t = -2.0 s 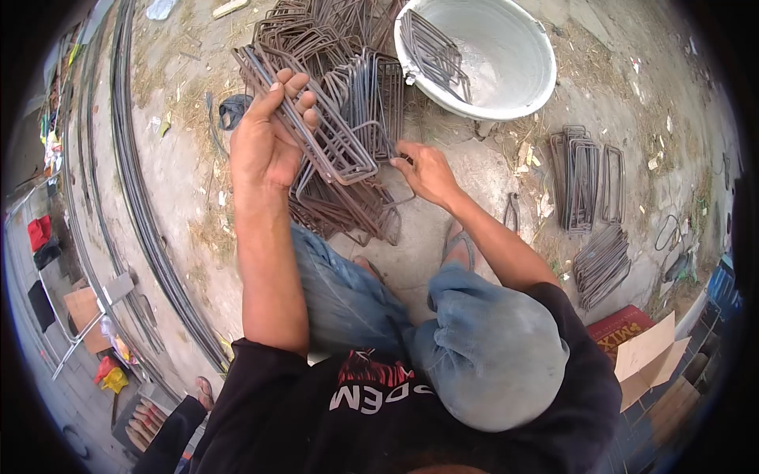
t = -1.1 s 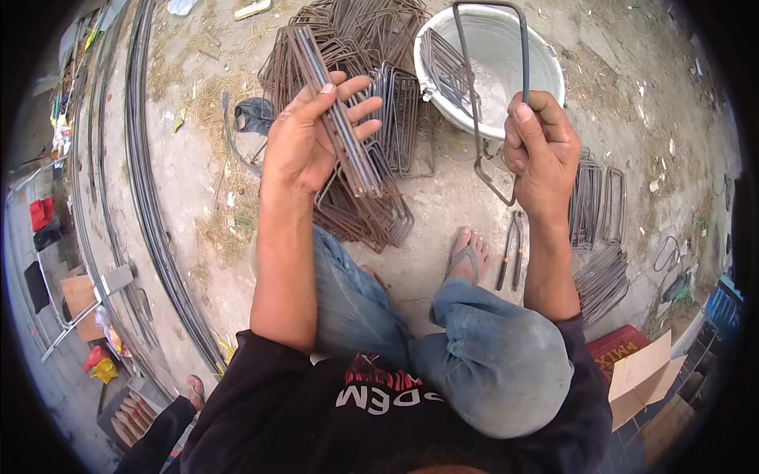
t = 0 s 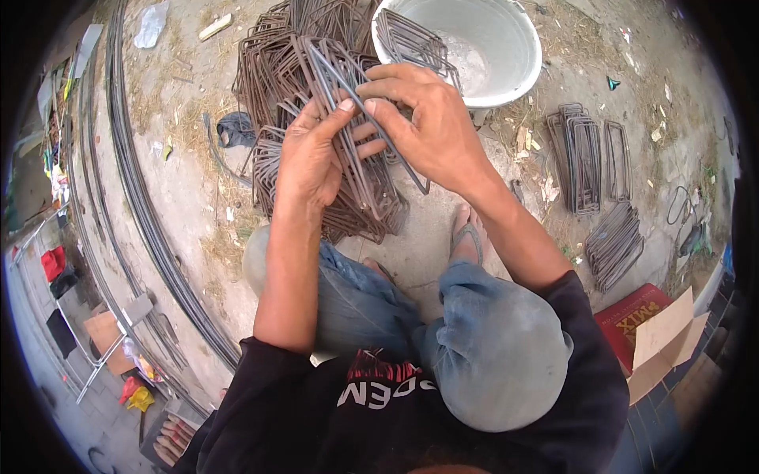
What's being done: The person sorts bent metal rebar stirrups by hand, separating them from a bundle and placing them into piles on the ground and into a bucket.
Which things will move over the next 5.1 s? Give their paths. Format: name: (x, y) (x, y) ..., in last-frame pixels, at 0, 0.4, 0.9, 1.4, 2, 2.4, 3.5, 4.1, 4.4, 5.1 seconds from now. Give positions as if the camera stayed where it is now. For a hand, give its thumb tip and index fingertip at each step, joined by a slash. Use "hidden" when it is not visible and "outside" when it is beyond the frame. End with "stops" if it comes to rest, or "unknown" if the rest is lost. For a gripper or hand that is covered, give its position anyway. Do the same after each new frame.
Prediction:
bundle of rebar stirrups: (344, 128) (302, 134) (355, 135) (351, 117) (342, 112) (338, 114) (282, 125) (329, 125) (340, 128) (290, 134)
rectangular rebar stirrup: hidden hidden hidden hidden hidden hidden (437, 160) (401, 105) (373, 112) hidden
left hand: (347, 100)/(353, 95) (288, 106)/(297, 99) (343, 112)/(353, 106) (349, 99)/(353, 89) (303, 78)/(350, 81) (329, 92)/(344, 93) (273, 104)/(281, 91) (328, 101)/(347, 90) (338, 105)/(353, 97) (281, 113)/(279, 98)
right hand: (382, 102)/(375, 92) (421, 143)/(421, 139) (435, 53)/(433, 51) (403, 38)/(409, 47) (423, 168)/(422, 163) (430, 166)/(422, 153) (461, 168)/(458, 170) (407, 126)/(404, 123) (384, 131)/(376, 121) (400, 166)/(402, 162)

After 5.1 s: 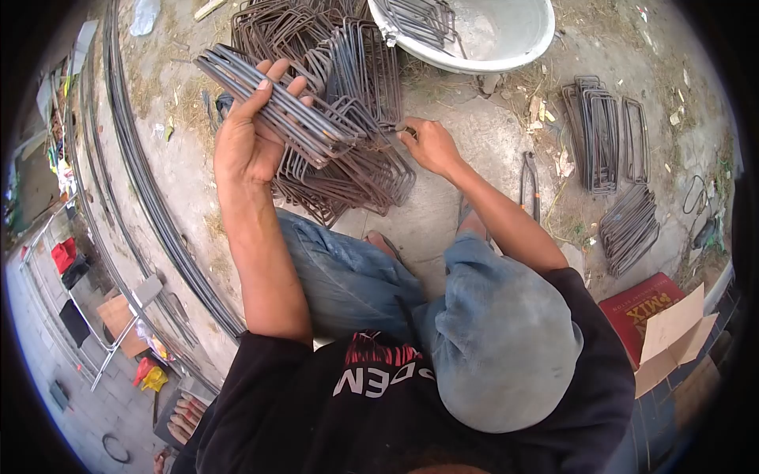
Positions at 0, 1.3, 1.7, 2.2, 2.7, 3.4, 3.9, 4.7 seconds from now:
bundle of rebar stirrups: (277, 104) (290, 97) (313, 100) (317, 101) (341, 91) (284, 101) (265, 107) (258, 108)
rectangular rebar stirrup: (382, 101) (507, 8) (419, 54) (457, 50) (365, 72) hidden hidden hidden
rectangular rebar stirrup: hidden hidden hidden hidden hidden hidden (378, 84) (419, 113)
left hand: (265, 83)/(265, 68) (277, 76)/(284, 63) (289, 66)/(333, 66) (318, 77)/(335, 74) (348, 73)/(356, 68) (263, 79)/(270, 67) (245, 85)/(247, 72) (233, 91)/(240, 77)
right hand: (403, 134)/(405, 131) outside/(505, 3) (383, 55)/(376, 63) (439, 37)/(440, 42) (378, 70)/(374, 64) (448, 19)/(437, 11) (402, 109)/(400, 104) (442, 142)/(441, 137)

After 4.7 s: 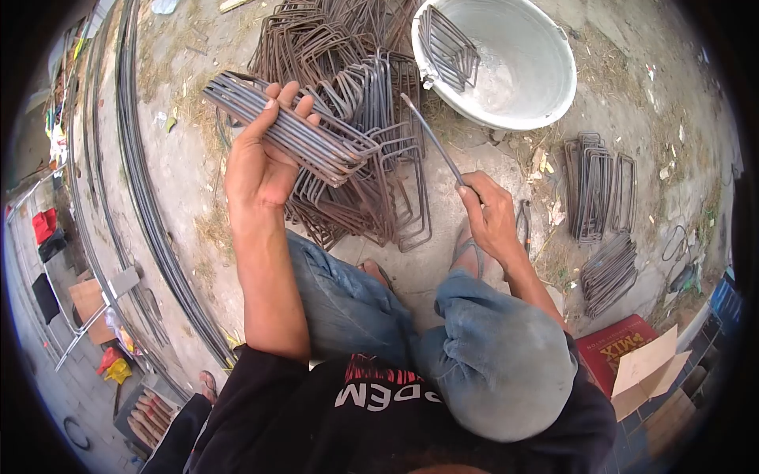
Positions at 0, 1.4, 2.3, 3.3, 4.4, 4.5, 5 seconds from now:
bundle of rebar stirrups: (292, 127) (343, 120) (370, 130) (351, 130) (391, 134) (392, 136) (381, 136)
rectangular rebar stirrup: (445, 160) (509, 60) (390, 120) hidden hidden hidden hidden
rectangular rebar stirrup: hidden hidden hidden (518, 56) (418, 133) (420, 128) (444, 137)
left hand: (271, 104)/(276, 89) (349, 101)/(366, 99) (375, 115)/(383, 106) (357, 116)/(358, 96) (417, 137)/(410, 116) (422, 138)/(415, 118) (368, 98)/(389, 102)
right hand: (462, 192)/(461, 186) (529, 98)/(519, 87) (395, 114)/(393, 98) (581, 38)/(564, 35) (418, 77)/(411, 93) (416, 74)/(414, 84) (492, 149)/(481, 138)

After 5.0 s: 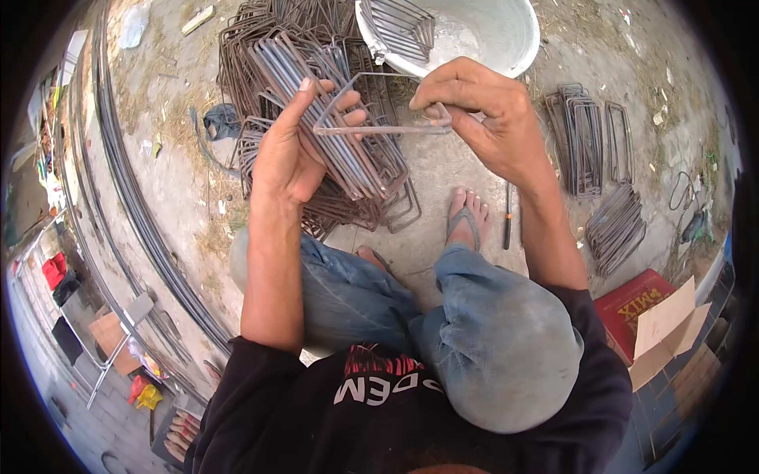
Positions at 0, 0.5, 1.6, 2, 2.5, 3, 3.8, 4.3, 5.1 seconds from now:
bundle of rebar stirrups: (328, 118) (343, 130) (265, 122) (292, 115) (289, 114) (299, 114) (304, 117) (300, 120) (309, 118)
rectangular rebar stirrup: (382, 104) (385, 127) hidden hidden hidden hidden hidden hidden hidden
rectangular rebar stirrup: hidden hidden (418, 132) (482, 26) (457, 112) (439, 114) (330, 113) hidden hidden
left hand: (306, 85)/(332, 85) (333, 102)/(351, 93) (250, 103)/(252, 82) (290, 101)/(303, 78) (276, 99)/(295, 81) (290, 100)/(306, 82) (287, 97)/(294, 82) (291, 104)/(294, 88) (308, 105)/(310, 87)
right hand: (438, 107)/(420, 97) (424, 150)/(400, 146) (443, 144)/(458, 149) (468, 81)/(467, 80) (482, 118)/(450, 121) (465, 131)/(444, 102) (423, 116)/(419, 116) (370, 10)/(376, 20) (397, 11)/(398, 14)

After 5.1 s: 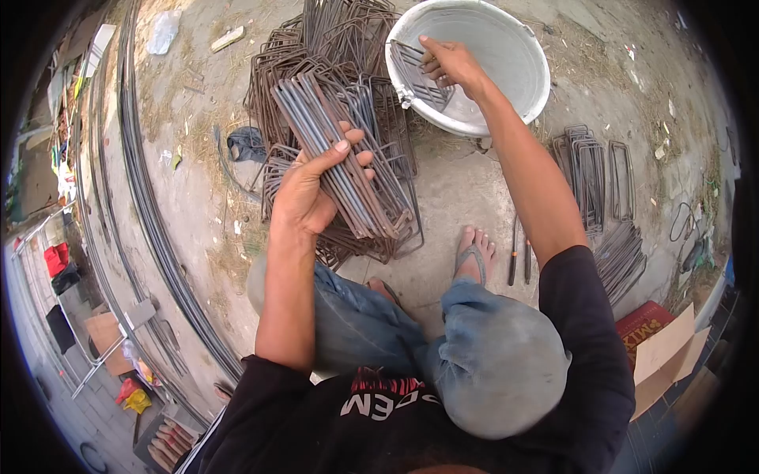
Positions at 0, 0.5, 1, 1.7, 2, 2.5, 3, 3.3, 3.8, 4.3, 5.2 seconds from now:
rectangular rebar stirrup: (425, 73) (459, 91) (459, 109) (477, 125) (484, 98) (398, 135) (384, 147) hidden hidden hidden hidden
rectangular rebar stirrup: hidden hidden hidden hidden hidden hidden (456, 57) (456, 57) (447, 40) (513, 31) (371, 152)
left hand: (343, 144)/(343, 126) (336, 140)/(337, 124) (333, 137)/(337, 124) (345, 134)/(350, 123) (339, 131)/(344, 120) (350, 135)/(358, 126) (346, 136)/(352, 122) (333, 126)/(339, 114) (326, 137)/(329, 121) (327, 130)/(326, 115) (324, 124)/(352, 123)
right hand: (422, 56)/(422, 59) (502, 89)/(491, 82) (512, 113)/(501, 107) (487, 110)/(509, 84) (454, 160)/(494, 117) (420, 191)/(427, 122) (468, 134)/(466, 97) (413, 204)/(416, 114) (441, 63)/(434, 56) (548, 34)/(536, 33) (424, 167)/(404, 156)

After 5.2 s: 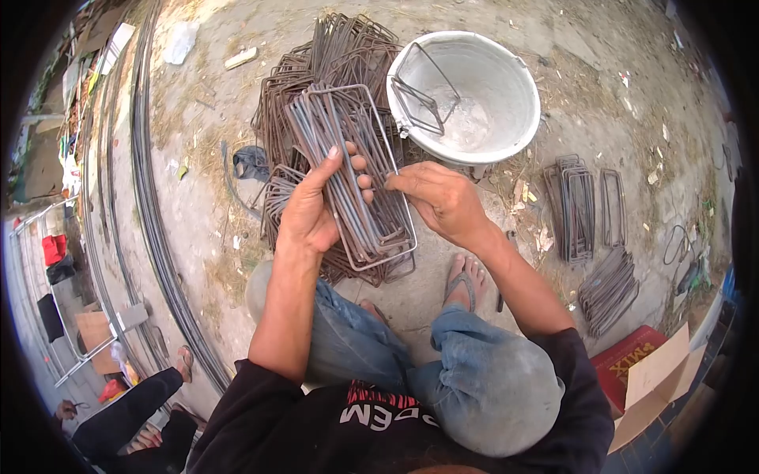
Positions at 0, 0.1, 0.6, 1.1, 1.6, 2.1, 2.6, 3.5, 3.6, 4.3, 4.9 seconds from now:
bundle of rebar stirrups: (340, 173) (345, 170) (347, 169) (354, 171) (354, 161) (356, 175) (317, 170) (284, 182) (295, 178) (342, 175) (344, 162)
rectangular rebar stirrup: (365, 175) (378, 165) (401, 129) (381, 167) hidden hidden hidden hidden hidden hidden hidden
rectangular rebar stirrup: hidden hidden hidden hidden hidden hidden hidden (395, 161) (389, 131) (367, 165) hidden
left hand: (326, 148)/(351, 149) (330, 148)/(354, 149) (316, 141)/(353, 145) (347, 151)/(369, 150) (358, 157)/(366, 144) (352, 154)/(355, 144) (303, 147)/(298, 134) (268, 167)/(270, 151) (282, 163)/(285, 146) (346, 160)/(348, 150) (335, 147)/(343, 140)
right hand: (413, 191)/(395, 180) (415, 187)/(403, 172) (500, 173)/(479, 122) (408, 180)/(393, 151) (381, 207)/(390, 161) (420, 98)/(418, 88) (425, 90)/(424, 82) (420, 192)/(425, 190) (432, 176)/(435, 176) (386, 209)/(380, 183) (443, 82)/(448, 70)

